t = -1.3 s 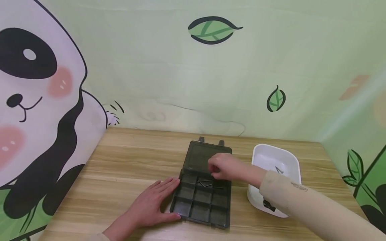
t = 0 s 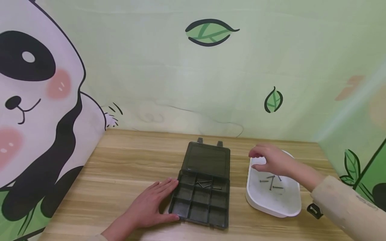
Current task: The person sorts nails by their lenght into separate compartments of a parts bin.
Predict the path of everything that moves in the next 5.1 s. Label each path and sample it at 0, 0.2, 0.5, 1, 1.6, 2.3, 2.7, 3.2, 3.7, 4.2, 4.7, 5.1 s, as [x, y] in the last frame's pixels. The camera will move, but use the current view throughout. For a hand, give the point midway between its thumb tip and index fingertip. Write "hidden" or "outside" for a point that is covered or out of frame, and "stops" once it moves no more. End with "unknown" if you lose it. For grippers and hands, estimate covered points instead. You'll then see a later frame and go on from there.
short steel nail: [264, 181] [264, 181] [264, 181] [264, 181] [264, 181] [262, 180] [261, 175] [250, 168] [232, 170] [221, 177] [219, 181] [221, 184]

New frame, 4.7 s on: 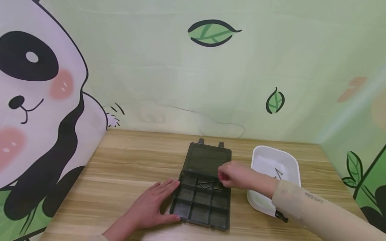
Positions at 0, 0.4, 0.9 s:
right hand: [218, 176] [220, 174] [234, 164]

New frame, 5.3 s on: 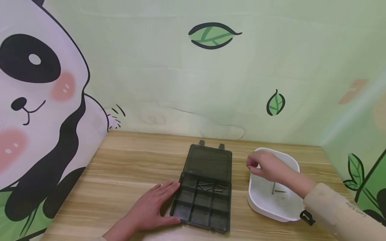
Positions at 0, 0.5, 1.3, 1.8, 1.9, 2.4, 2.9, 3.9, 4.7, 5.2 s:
short steel nail: [249, 167] [232, 173] [222, 185] [219, 188] stops
right hand: [243, 164] [228, 170] [220, 179] [226, 176] [228, 174] [242, 165] [255, 158] [261, 174] [264, 182] [263, 181]

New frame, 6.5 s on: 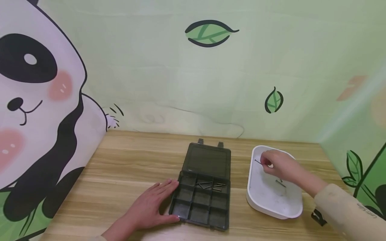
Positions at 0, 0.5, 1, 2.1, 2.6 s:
long steel nail: [259, 163] [236, 161] [217, 166] [202, 179] [204, 184]
right hand: [256, 163] [235, 161] [217, 167] [204, 175] unknown

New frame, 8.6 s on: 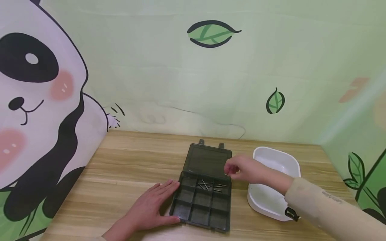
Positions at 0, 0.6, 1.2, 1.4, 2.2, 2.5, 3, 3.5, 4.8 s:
short steel nail: [227, 174] [221, 183] stops
right hand: [224, 171] [220, 178] [230, 166] [239, 162] [258, 161] [263, 164] [266, 169] [268, 172] [265, 173]

